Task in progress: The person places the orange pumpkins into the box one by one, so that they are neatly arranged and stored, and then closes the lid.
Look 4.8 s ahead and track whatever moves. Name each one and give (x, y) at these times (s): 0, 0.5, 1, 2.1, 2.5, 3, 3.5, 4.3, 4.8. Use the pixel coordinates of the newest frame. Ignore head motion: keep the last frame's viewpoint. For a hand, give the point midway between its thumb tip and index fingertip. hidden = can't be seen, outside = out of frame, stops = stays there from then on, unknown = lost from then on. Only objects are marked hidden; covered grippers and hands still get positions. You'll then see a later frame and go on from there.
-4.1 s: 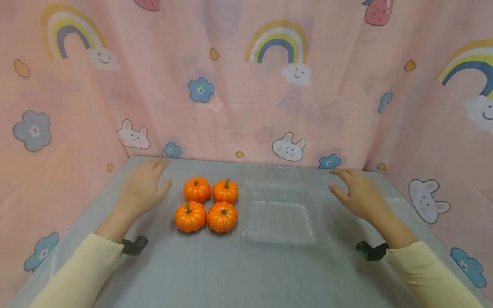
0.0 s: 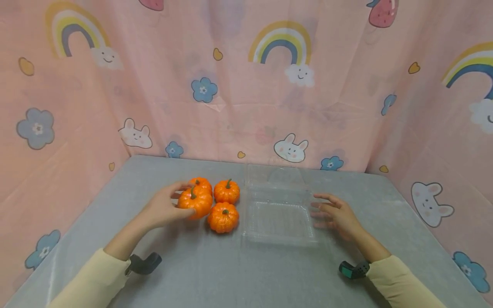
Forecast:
small orange pumpkin: (195, 203) (210, 196) (225, 196) (253, 198) (263, 198) (276, 206) (286, 213) (299, 219) (303, 221)
left hand: (202, 197) (219, 193) (233, 191) (261, 193) (271, 193) (284, 200) (295, 207) (307, 213) (311, 217)

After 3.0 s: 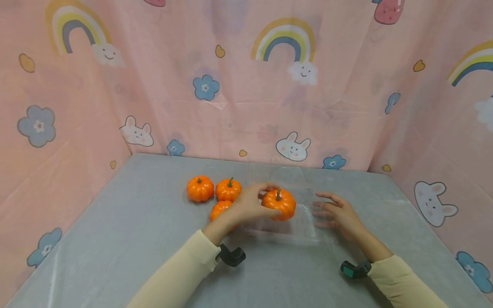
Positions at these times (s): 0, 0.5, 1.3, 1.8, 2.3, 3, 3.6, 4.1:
small orange pumpkin: (279, 205) (289, 212) (302, 219) (306, 220) stops
left hand: (286, 199) (297, 206) (310, 213) (313, 216) (313, 219) (312, 216) (303, 210) (286, 203)

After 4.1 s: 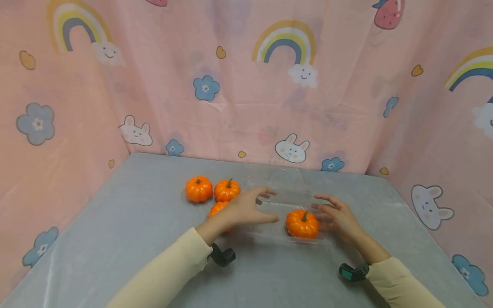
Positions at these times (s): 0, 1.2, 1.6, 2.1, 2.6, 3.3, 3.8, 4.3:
small orange pumpkin: (220, 212) (220, 212) (220, 212) (220, 212) (225, 217) (224, 213) (228, 206) (241, 198)
left hand: (285, 205) (243, 201) (236, 206) (231, 210) (230, 211) (230, 207) (233, 200) (245, 193)

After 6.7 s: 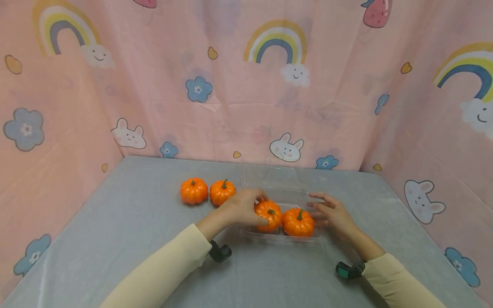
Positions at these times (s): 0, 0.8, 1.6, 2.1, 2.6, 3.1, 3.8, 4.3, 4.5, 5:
left hand: (275, 212) (275, 218) (275, 218) (277, 215) (278, 196) (267, 183) (245, 179) (229, 178) (224, 178) (214, 176)

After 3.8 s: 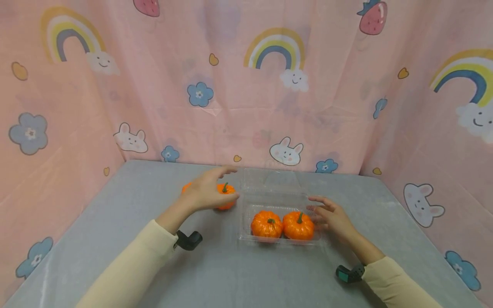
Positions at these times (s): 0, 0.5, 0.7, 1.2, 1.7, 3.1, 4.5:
small orange pumpkin: (187, 189) (187, 189) (187, 189) (187, 189) (187, 189) (187, 189) (199, 191)
left hand: (245, 182) (229, 182) (224, 181) (215, 179) (206, 182) (200, 187) (200, 185)

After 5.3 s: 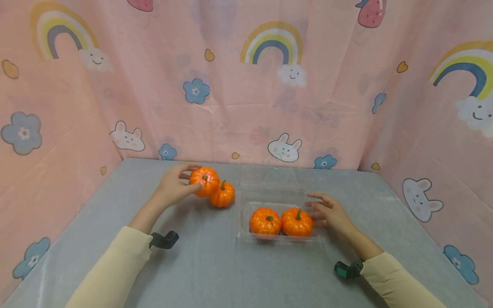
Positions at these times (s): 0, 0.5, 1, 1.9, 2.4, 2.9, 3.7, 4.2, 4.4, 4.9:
small orange pumpkin: (204, 182) (221, 181) (238, 179) (267, 175) (278, 183) (284, 188) (288, 193) stops
left hand: (209, 176) (227, 175) (245, 173) (276, 170) (287, 179) (292, 186) (296, 190) stops

